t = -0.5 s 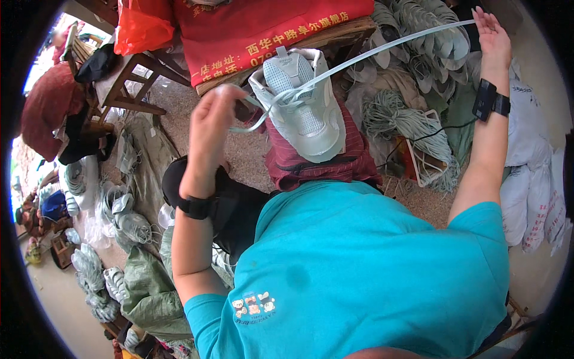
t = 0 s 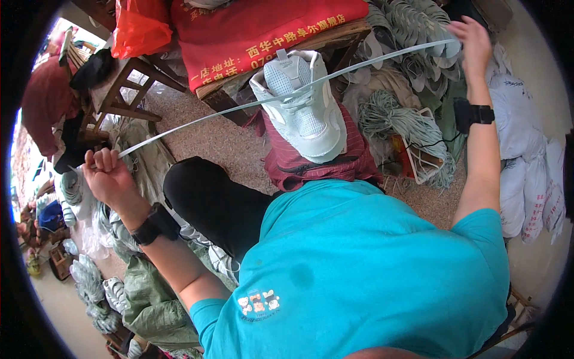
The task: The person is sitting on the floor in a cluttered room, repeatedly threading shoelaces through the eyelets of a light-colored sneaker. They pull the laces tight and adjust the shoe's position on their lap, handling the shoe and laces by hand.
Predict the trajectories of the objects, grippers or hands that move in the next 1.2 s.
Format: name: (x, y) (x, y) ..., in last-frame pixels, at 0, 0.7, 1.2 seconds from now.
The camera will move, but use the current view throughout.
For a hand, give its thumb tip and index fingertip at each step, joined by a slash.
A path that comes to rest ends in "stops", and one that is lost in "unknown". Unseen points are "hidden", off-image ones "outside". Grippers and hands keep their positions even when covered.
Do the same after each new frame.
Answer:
left hand: (84, 160)/(92, 156) (248, 102)/(265, 106) (266, 110)/(278, 119)
right hand: (471, 24)/(463, 17) (309, 93)/(304, 82) (345, 74)/(345, 73)

